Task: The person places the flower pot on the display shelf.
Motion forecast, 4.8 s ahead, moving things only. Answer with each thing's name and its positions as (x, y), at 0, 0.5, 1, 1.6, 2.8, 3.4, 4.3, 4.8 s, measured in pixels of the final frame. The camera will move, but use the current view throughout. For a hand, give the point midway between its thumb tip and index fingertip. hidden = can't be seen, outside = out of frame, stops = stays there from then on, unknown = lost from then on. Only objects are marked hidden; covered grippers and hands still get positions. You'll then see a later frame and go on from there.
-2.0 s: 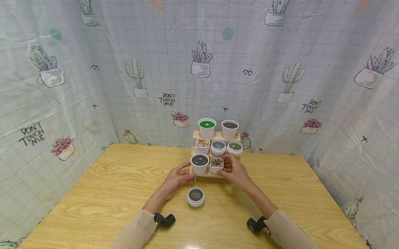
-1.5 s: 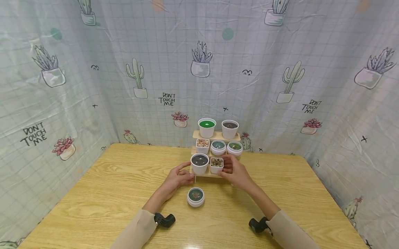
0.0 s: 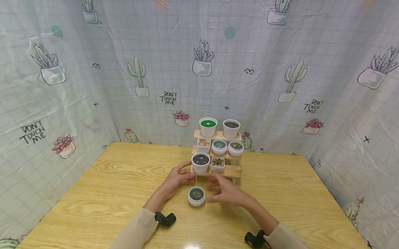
round white pot with dark green top: (196, 196) (196, 196) (196, 196) (196, 196) (201, 196) (207, 190) (221, 179) (231, 172)
right hand: (205, 187) (199, 189) (195, 193) (192, 197) (198, 199) (203, 193) (216, 181) (226, 174)

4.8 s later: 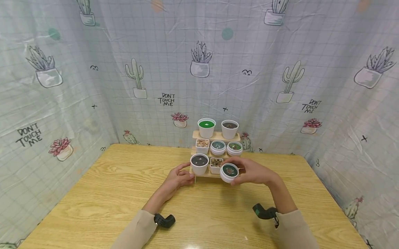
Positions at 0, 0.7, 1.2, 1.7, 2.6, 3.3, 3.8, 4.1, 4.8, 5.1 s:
round white pot with dark green top: (229, 172) (238, 169) (240, 169) (239, 168) (236, 167) stops
right hand: (225, 174) (234, 170) (238, 171) (238, 169) stops

